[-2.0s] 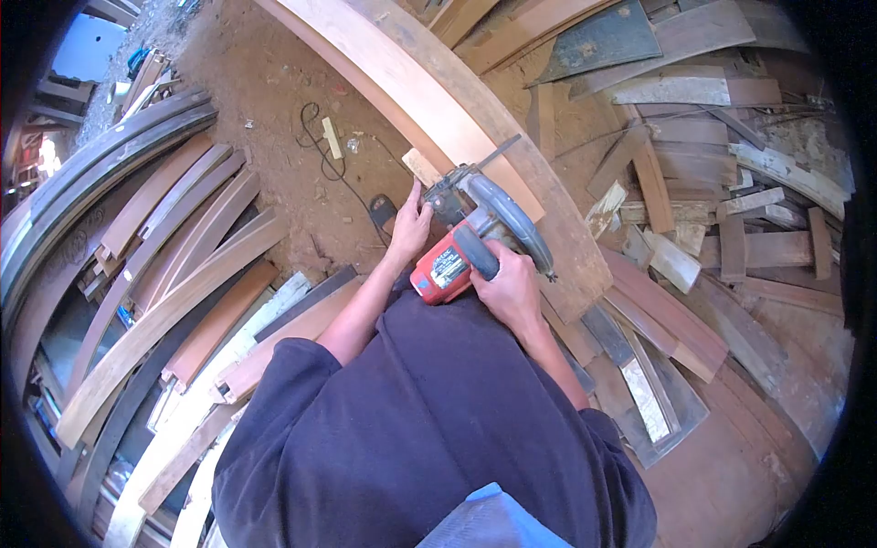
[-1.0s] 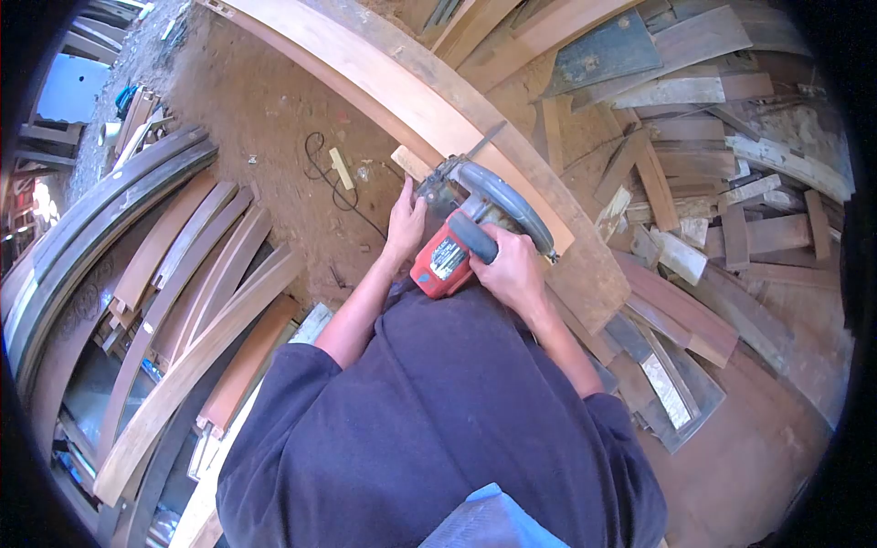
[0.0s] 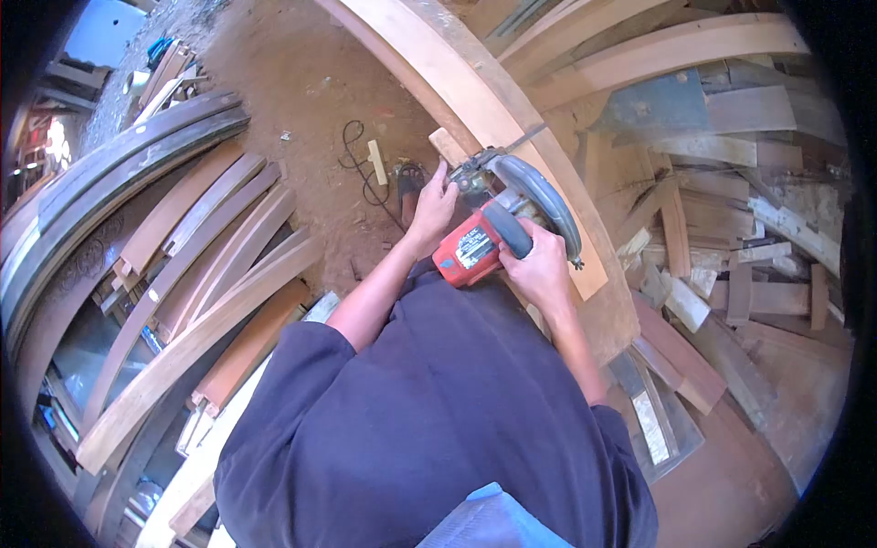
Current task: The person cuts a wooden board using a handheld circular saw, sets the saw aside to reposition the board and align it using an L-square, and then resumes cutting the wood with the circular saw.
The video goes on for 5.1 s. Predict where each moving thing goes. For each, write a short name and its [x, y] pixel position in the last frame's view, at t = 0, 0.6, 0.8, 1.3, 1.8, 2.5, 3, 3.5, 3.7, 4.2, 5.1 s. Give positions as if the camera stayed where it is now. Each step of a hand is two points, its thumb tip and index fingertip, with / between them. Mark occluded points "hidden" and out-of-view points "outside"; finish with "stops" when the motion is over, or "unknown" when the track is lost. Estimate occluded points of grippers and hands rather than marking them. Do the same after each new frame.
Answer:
red handheld circular saw: [502, 214] [484, 184] [474, 174] [439, 139] [417, 103] [398, 88] [372, 56] [338, 24] [326, 14] outside outside
left hand: [453, 183]/[441, 160] [435, 159]/[424, 137] [425, 151]/[416, 128] [396, 119]/[389, 102] [378, 93]/[370, 77] [361, 82]/[360, 69] [343, 58]/[339, 47] [318, 32]/[317, 24] [310, 22]/[307, 14] [293, 8]/[293, 1] outside
right hand: [505, 244]/[508, 226] [482, 215]/[486, 193] [470, 197]/[475, 179] [428, 159]/[431, 138] [399, 117]/[405, 95] [373, 86]/[382, 69] [341, 48]/[351, 32] [304, 14]/[314, 3] [293, 3]/outside outside outside

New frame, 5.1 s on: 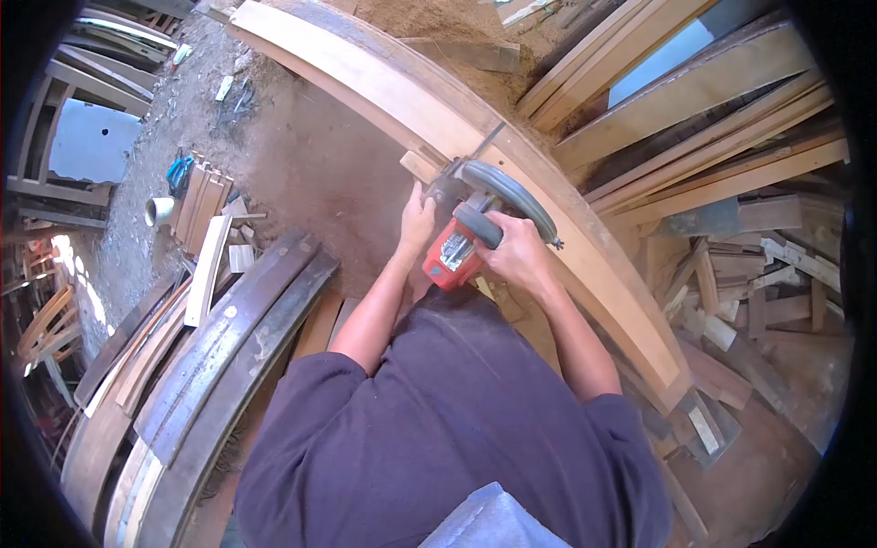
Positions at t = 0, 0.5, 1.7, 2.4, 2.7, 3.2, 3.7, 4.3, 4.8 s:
red handheld circular saw: [477, 214] [415, 166] [317, 93] [283, 67] [271, 59] [252, 48] [232, 36] [215, 23] [202, 21]
left hand: [431, 197]/[417, 180] [379, 156]/[372, 141] [297, 96]/[297, 86] [272, 77]/[271, 70] [263, 73]/[263, 66] [248, 62]/[250, 58] [230, 52]/[231, 48] [215, 40]/[216, 37] [203, 36]/[206, 34]
right hand: [479, 242]/[477, 225] [412, 182]/[414, 164] [294, 90]/[299, 77] [247, 62]/[256, 54] [231, 54]/[241, 45] [212, 42]/[223, 34] [194, 30]/[205, 23] [181, 20]/[191, 14] [168, 15]/[178, 10]

